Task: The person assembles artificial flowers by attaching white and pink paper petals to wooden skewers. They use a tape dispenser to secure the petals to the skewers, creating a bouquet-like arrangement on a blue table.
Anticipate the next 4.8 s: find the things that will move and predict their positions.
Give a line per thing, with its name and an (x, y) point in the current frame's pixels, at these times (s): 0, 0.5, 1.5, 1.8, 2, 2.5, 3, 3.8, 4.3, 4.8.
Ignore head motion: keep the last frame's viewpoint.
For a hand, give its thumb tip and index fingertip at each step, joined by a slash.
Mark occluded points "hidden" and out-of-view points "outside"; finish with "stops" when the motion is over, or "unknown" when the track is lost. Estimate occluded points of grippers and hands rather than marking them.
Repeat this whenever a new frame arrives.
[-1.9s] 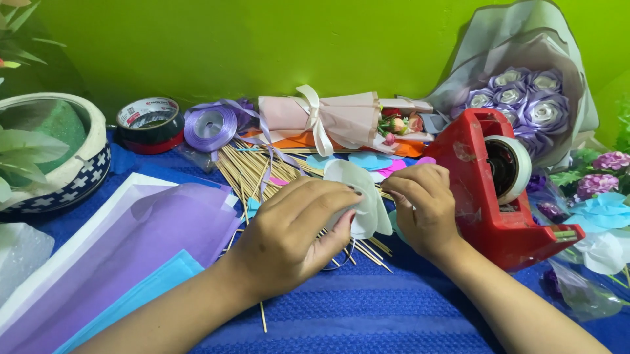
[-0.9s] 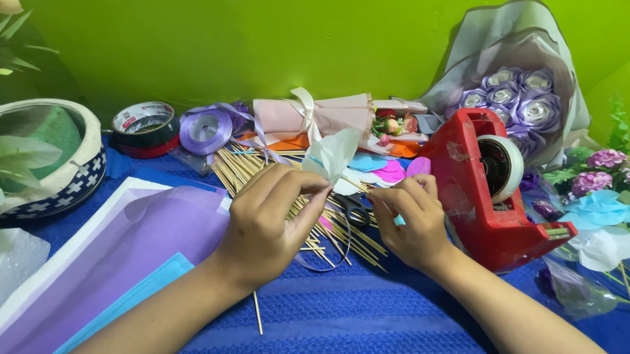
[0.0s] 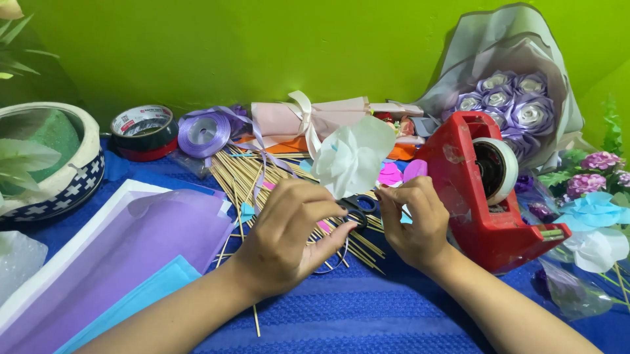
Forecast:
white paper flower on a skewer: (352, 159) (357, 169) (360, 192) (365, 192) (360, 199) (351, 188) (341, 197) (353, 200) (351, 202) (343, 204)
left hand: (353, 225)/(339, 210) (349, 217)/(331, 216) (365, 236)/(342, 224) (357, 238)/(344, 218) (354, 237)/(344, 211) (321, 196)/(326, 181) (340, 215)/(338, 195) (348, 225)/(349, 204) (323, 212)/(342, 201) (339, 219)/(345, 211)

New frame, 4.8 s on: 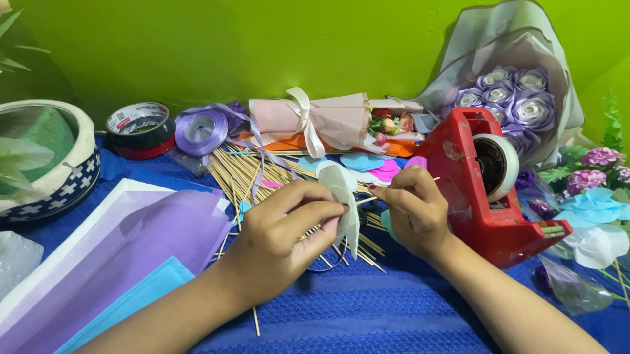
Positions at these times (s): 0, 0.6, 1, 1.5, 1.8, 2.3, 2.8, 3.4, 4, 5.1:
white paper flower on a skewer: (342, 202) (406, 173) (459, 149) (393, 210) (391, 209) (397, 192) (422, 184) (417, 229) outside (621, 265)
left hand: (337, 217)/(343, 209) (319, 199)/(331, 189) (336, 209)/(343, 200) (368, 226)/(369, 211) (349, 214)/(346, 223) (361, 227)/(363, 231) (349, 200)/(356, 181) (354, 197)/(364, 205) (568, 303)/(579, 306) (279, 208)/(301, 204)
right hand: (380, 188)/(377, 190) (392, 188)/(402, 162) (408, 171)/(395, 167) (379, 186)/(365, 182) (374, 185)/(357, 182) (364, 194)/(345, 190) (373, 205)/(352, 203) (367, 200)/(347, 195) outside/(627, 244) outside

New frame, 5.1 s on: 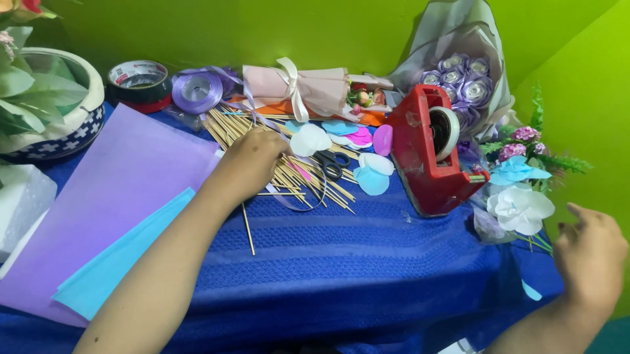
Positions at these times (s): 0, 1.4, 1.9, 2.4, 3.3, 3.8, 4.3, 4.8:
wooden skewer: hidden hidden hidden hidden (316, 144) (382, 113) (393, 94) (407, 89)
left hand: (270, 155)/(290, 155) (262, 155)/(265, 152) (265, 166)/(272, 157) (269, 160)/(276, 162) (299, 140)/(307, 140) (316, 140)/(322, 137) (308, 145)/(310, 130) (305, 147)/(309, 139)
right hand: (565, 226)/(571, 206) (321, 158)/(317, 153) (291, 180)/(298, 169) (300, 177)/(307, 179) (314, 147)/(313, 147) (353, 118)/(341, 128) (379, 103)/(377, 101) (390, 92)/(387, 91)

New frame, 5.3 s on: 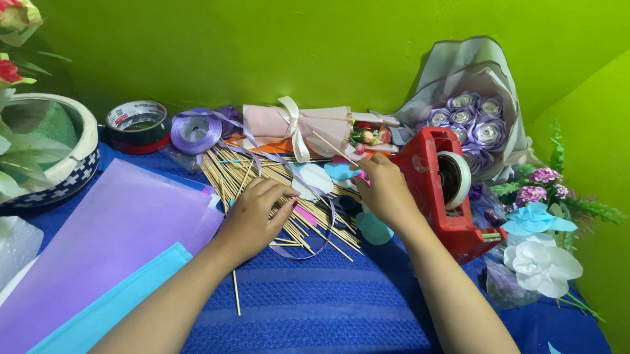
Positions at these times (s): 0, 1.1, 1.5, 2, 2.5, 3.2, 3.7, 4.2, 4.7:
wooden skewer: (340, 152) (341, 153) (343, 149) (355, 135) (347, 170) (343, 196) (341, 180) (349, 183) (346, 182)
left hand: (292, 202)/(296, 197) (294, 202)/(297, 198) (292, 201)/(296, 198) (290, 196)/(297, 197) (296, 207)/(308, 208) (284, 191)/(289, 199) (292, 196)/(297, 172) (298, 205)/(302, 193) (295, 197)/(298, 189)
right hand: (357, 180)/(353, 169) (362, 178)/(359, 171) (369, 173)/(364, 167) (376, 161)/(373, 157) (351, 194)/(353, 192) (355, 223)/(343, 203) (334, 199)/(326, 193) (361, 196)/(352, 188) (358, 211)/(349, 191)

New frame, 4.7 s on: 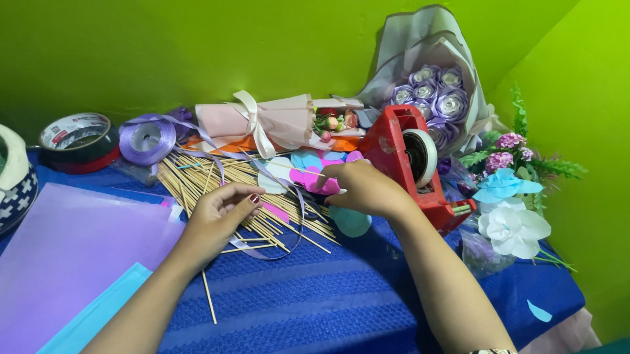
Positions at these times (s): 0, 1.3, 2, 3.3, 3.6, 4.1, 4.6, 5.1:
wooden skewer: (313, 173) (356, 170) (325, 169) (337, 165) (337, 178) (333, 219) (332, 207) (334, 205)
pink paper petal: (317, 182) (249, 196) (240, 193) (231, 177) (237, 180) (238, 183) stops
left hand: (260, 196)/(264, 188) (253, 191)/(250, 192) (242, 184)/(245, 176) (244, 194)/(236, 167) (243, 195)/(241, 172) (241, 197)/(245, 177) (240, 196)/(246, 177) (242, 199)/(248, 181)
right hand: (328, 201)/(318, 182) (331, 168)/(301, 176) (295, 171)/(308, 170) (316, 164)/(325, 159) (304, 177)/(311, 176) (284, 207)/(296, 210) (287, 197)/(292, 204) (287, 197)/(303, 200)

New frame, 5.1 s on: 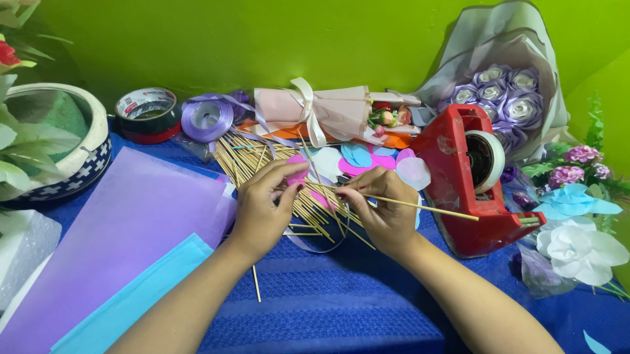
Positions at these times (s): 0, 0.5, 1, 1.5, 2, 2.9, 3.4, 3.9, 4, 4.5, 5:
wooden skewer: (392, 201) (395, 166) (383, 156) (383, 160) (378, 159) (379, 153) (355, 176) (361, 179) stops
pink paper petal: (296, 170) (295, 165) (308, 173) (300, 166) (310, 178) (289, 160) (285, 160) (289, 166) stops
left hand: (297, 184)/(306, 166) (296, 180)/(305, 159) (314, 190)/(316, 162) (312, 187)/(309, 157) (324, 203)/(322, 169) (305, 180)/(296, 150) (299, 180)/(292, 149) (301, 187)/(299, 154) stops
right hand: (345, 187)/(361, 191) (365, 164)/(376, 163) (376, 149)/(378, 153) (371, 151)/(377, 156) (371, 152)/(371, 156) (388, 142)/(400, 127) (340, 176)/(325, 177) (341, 176)/(326, 180) stops

